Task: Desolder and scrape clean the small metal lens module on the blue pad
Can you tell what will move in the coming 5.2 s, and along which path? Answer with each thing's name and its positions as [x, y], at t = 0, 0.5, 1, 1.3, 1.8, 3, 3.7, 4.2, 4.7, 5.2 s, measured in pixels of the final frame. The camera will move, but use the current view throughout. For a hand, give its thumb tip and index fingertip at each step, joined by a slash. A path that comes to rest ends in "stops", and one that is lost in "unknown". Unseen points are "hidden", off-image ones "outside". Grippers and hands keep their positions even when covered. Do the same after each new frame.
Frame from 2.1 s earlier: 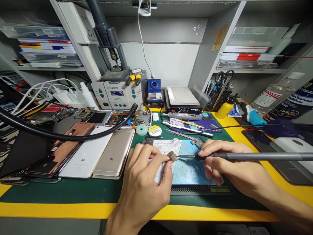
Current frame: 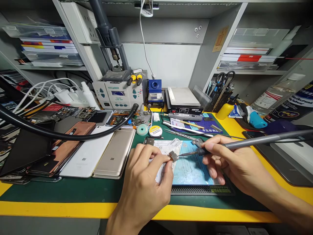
grey soldering iron: [239, 144] [239, 145] [239, 145] [238, 146] [239, 148] [239, 154] [239, 151] [239, 146] [237, 143] [242, 143]
right hand: [203, 142]/[205, 149] [203, 144]/[205, 151] [204, 143]/[207, 151] [204, 144]/[207, 152] [206, 147]/[206, 150] [204, 152]/[204, 155] [203, 147]/[205, 154] [201, 143]/[206, 153] [206, 139]/[205, 147] [208, 143]/[204, 147]

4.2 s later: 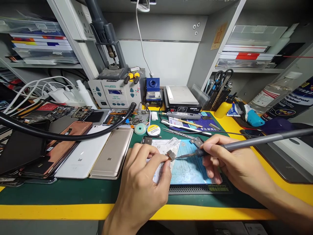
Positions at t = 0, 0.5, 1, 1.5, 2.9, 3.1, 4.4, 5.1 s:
grey soldering iron: [237, 145] [235, 141] [240, 141] [242, 140] [226, 130] [226, 134] [220, 137] [220, 133]
left hand: [164, 160]/[168, 163] [165, 160]/[168, 161] [164, 160]/[168, 161] [155, 158]/[156, 166] [161, 158]/[164, 161] [163, 157]/[167, 160] [163, 155]/[166, 160] [162, 157]/[170, 155]
right hand: [199, 142]/[204, 151] [204, 138]/[203, 146] [206, 142]/[202, 146] [204, 139]/[203, 145] [197, 137]/[203, 145] [196, 140]/[200, 148] [196, 143]/[199, 150] [196, 139]/[200, 145]

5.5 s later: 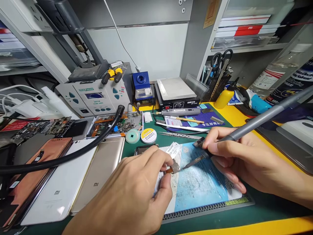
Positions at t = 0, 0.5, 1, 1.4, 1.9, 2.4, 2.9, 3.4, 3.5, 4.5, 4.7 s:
grey soldering iron: [237, 135] [236, 134] [238, 134] [238, 134] [239, 134] [240, 135] [239, 139] stops
left hand: [162, 172]/[172, 173] [159, 173]/[167, 176] [160, 174]/[168, 176] [159, 176]/[166, 176] [162, 174]/[167, 182] [163, 169]/[169, 175] [162, 170]/[174, 174] stops
right hand: [205, 146]/[209, 152] [204, 143]/[210, 153] [203, 143]/[209, 153] [206, 140]/[211, 152] [206, 143]/[213, 154] [204, 145]/[211, 153] [204, 151]/[211, 159] [205, 150]/[210, 161] [204, 150]/[210, 161] [202, 150]/[208, 161] [204, 151]/[208, 160]

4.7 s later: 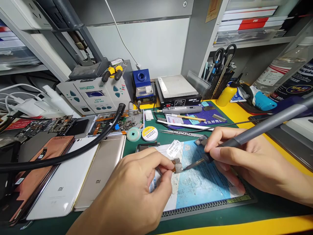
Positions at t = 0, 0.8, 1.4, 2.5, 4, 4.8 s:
right hand: [205, 149]/[210, 158] [203, 152]/[209, 158] [203, 156]/[210, 159] [204, 151]/[208, 158] [202, 148]/[207, 156] [202, 152]/[207, 157]

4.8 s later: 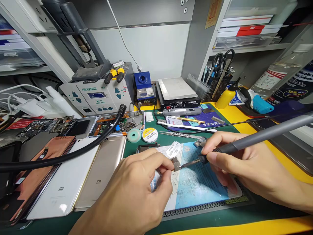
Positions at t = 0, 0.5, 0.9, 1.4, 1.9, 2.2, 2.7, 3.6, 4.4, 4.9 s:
grey soldering iron: [241, 144] [242, 144] [242, 144] [243, 144] [245, 144] [246, 144] stops
right hand: [201, 154]/[206, 158] [201, 155]/[205, 158] [198, 159]/[205, 159] [201, 155]/[205, 157] [201, 156]/[205, 159] [202, 153]/[204, 158] [202, 153]/[205, 158] [199, 160]/[207, 160] stops

